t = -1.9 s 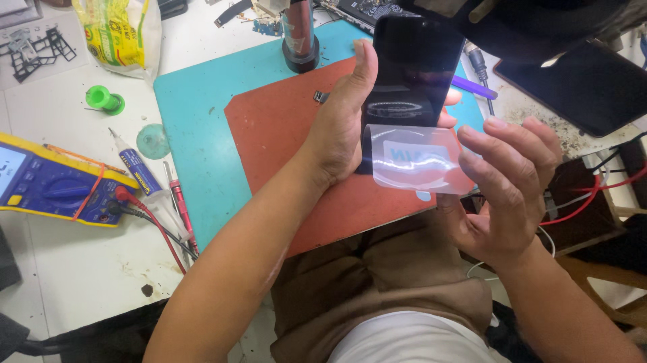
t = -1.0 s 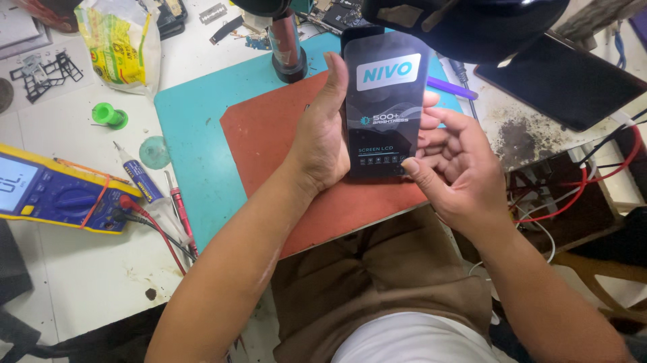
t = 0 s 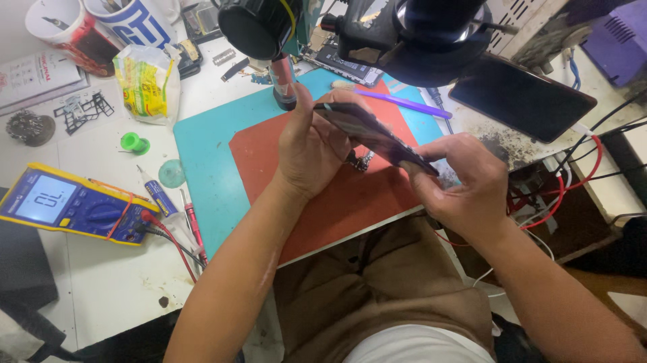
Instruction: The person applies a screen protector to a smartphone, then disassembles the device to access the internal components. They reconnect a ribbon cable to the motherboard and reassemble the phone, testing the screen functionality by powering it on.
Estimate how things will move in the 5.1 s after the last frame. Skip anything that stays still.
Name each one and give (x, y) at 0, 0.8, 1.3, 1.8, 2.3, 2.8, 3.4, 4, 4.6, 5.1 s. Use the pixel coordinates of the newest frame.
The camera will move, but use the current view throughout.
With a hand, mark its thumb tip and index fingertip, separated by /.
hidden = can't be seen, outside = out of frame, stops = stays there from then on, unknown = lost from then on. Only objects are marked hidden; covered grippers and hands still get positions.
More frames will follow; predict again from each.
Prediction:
smartphone with exposed battery: (376, 137) (390, 207) (367, 190) (356, 184) (379, 161) (382, 155) (374, 159) (366, 159) (375, 158) (364, 151)
clear NIVO screen film: (372, 139) hidden hidden hidden hidden hidden hidden hidden hidden (364, 151)
small circuit board with black ribbon cable: (360, 160) (357, 164) (310, 129) (309, 127) (309, 127) (309, 127) (309, 127) (309, 127) (309, 127) hidden
left hand: (296, 84)/(360, 108) (340, 169)/(353, 143) (307, 172)/(314, 140) (332, 206)/(322, 186) (352, 172)/(348, 156) (366, 163)/(343, 150) (366, 166)/(340, 155) (366, 165)/(338, 154) (365, 166)/(341, 150) (297, 140)/(328, 110)
right hand: (408, 163)/(420, 154) (445, 202)/(431, 195) (408, 189)/(400, 186) (409, 182)/(396, 172) (417, 162)/(414, 151) (405, 157)/(406, 145) (379, 155)/(386, 154) (378, 157)/(389, 156) (389, 173)/(387, 150) (385, 171)/(383, 155)

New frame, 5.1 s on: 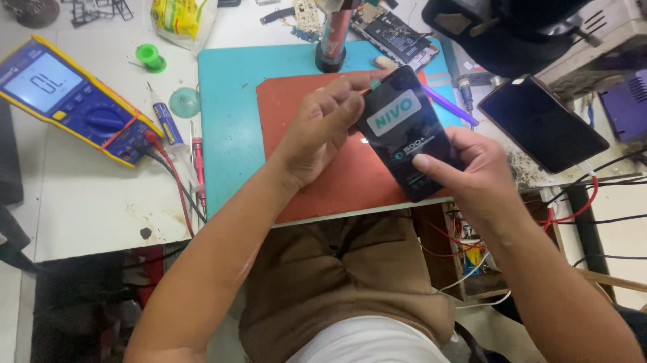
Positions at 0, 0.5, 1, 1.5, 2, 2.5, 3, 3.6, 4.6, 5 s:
smartphone with exposed battery: (408, 133) (377, 114) (380, 119) (384, 130) (373, 124) (372, 125) (393, 124) (409, 113) (419, 103) (420, 101)
clear NIVO screen film: (408, 133) (377, 114) (380, 119) (384, 130) (383, 143) (375, 157) (400, 152) (397, 147) (391, 154) (410, 146)
left hand: (356, 100)/(385, 83) (336, 76)/(398, 84) (343, 75)/(404, 94) (357, 85)/(395, 93) (339, 77)/(391, 107) (345, 77)/(389, 106) (374, 71)/(409, 100) (393, 59)/(425, 90) (409, 48)/(447, 84) (403, 48)/(442, 86)
right hand: (419, 160)/(419, 145) (378, 138)/(371, 125) (417, 159)/(426, 138) (410, 81)/(411, 64) (381, 175)/(388, 168) (379, 196)/(384, 190) (401, 191)/(413, 185) (402, 188)/(407, 180) (381, 196)/(380, 185) (430, 180)/(466, 167)

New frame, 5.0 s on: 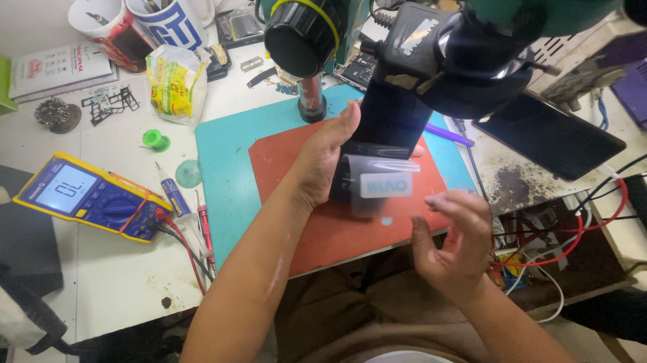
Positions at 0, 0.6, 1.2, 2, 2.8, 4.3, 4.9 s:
smartphone with exposed battery: (382, 139) (381, 156) (319, 196) (345, 240) (355, 254) (341, 250) (341, 250)
clear NIVO screen film: (382, 184) (373, 153) (322, 187) (334, 255) hidden hidden hidden
small circuit board with black ribbon cable: hidden hidden hidden hidden (312, 169) (395, 184) (401, 208)
left hand: (350, 100)/(405, 118) (335, 109)/(396, 123) (262, 177)/(332, 147) (311, 243)/(334, 205) (307, 180)/(304, 170) (354, 184)/(353, 165) (380, 195)/(364, 164)
right hand: (410, 212)/(438, 198) (394, 201)/(391, 184) (406, 240)/(404, 216) (425, 191)/(421, 188) (428, 217)/(426, 209) (400, 201)/(403, 191) (421, 207)/(408, 206)

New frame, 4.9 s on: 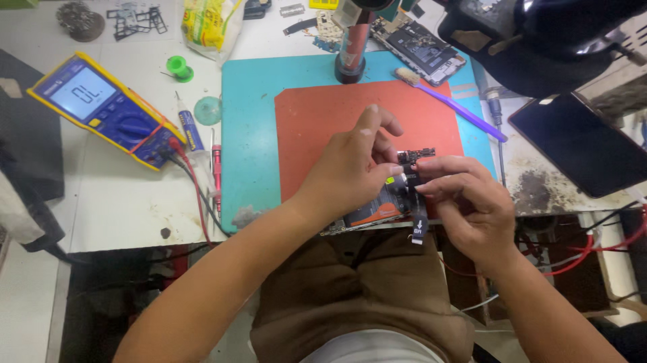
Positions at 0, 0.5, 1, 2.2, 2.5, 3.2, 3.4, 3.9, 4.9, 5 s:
smartphone with exposed battery: (370, 207) (370, 207) (370, 207) (370, 207) (370, 207) (364, 203) (362, 202) (354, 202) stops
small circuit board with black ribbon cable: (416, 187) (403, 186) (406, 184) (391, 191) (391, 190) (474, 147) (455, 141) (424, 132) (434, 137) (435, 137)
small pointed metal blade: (387, 154) (387, 154) (387, 154) (387, 154) (387, 154) (387, 154) (387, 154) (387, 154) (393, 117) (394, 114)
left hand: (396, 169)/(389, 131) (389, 167)/(383, 125) (393, 164)/(392, 129) (402, 163)/(425, 105) (401, 162)/(429, 109) (312, 192)/(313, 137) (323, 257)/(315, 179) (317, 243)/(317, 182) (324, 243)/(318, 185) (326, 242)/(316, 187)
right hand: (435, 191)/(423, 186) (399, 173)/(410, 136) (401, 167)/(409, 146) (411, 164)/(407, 147) (414, 164)/(409, 146) (486, 122)/(480, 106) (451, 118)/(442, 101) (427, 164)/(424, 133) (399, 134)/(391, 115) (410, 108)/(405, 95)

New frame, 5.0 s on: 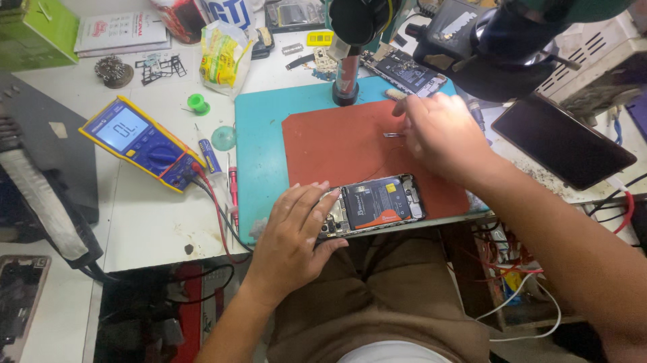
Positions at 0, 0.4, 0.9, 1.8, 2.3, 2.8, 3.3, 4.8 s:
smartphone with exposed battery: (366, 205) (373, 199) (368, 186) (437, 174) (422, 213) (408, 221) (403, 218) (424, 219)
small pointed metal blade: (394, 134) (401, 145) stops
left hand: (344, 245)/(333, 195) (344, 228)/(330, 199) (349, 192)/(338, 177) (416, 156)/(416, 132) (388, 203)/(394, 193) (372, 224)/(372, 219) (371, 230)/(370, 226) (383, 203)/(385, 196)
right hand: (407, 128)/(402, 118) (435, 127)/(437, 120) (407, 198)/(405, 183) (453, 191)/(462, 184) (440, 230)/(444, 205) (438, 191)/(433, 166) (415, 193)/(418, 188) (429, 239)/(426, 209)

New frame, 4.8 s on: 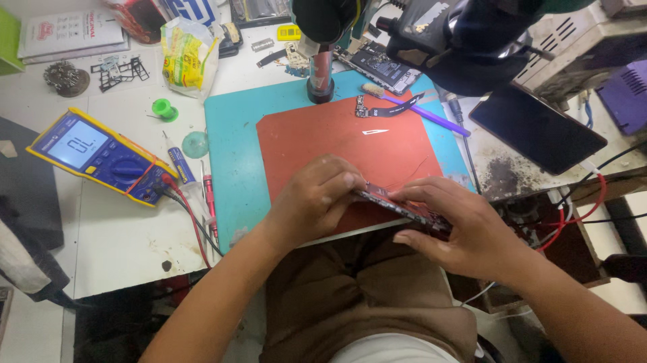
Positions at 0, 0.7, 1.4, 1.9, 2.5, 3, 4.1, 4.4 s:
smartphone with exposed battery: (399, 208) (425, 145) (423, 148) (423, 146) (419, 146) (418, 142) (386, 136) (389, 147)
clear NIVO screen film: hidden hidden hidden hidden hidden (416, 144) (386, 136) (392, 147)
left hand: (357, 194)/(358, 188) (397, 140)/(395, 130) (400, 144)/(393, 131) (396, 142)/(395, 129) (394, 143)/(391, 130) (396, 137)/(398, 104) (365, 88)/(409, 112) (368, 101)/(408, 127)
right hand: (405, 229)/(401, 198) (460, 148)/(457, 129) (446, 150)/(442, 144) (428, 135)/(431, 143) (426, 140)/(432, 147) (432, 154)/(430, 141) (457, 125)/(471, 111) (422, 104)/(430, 89)

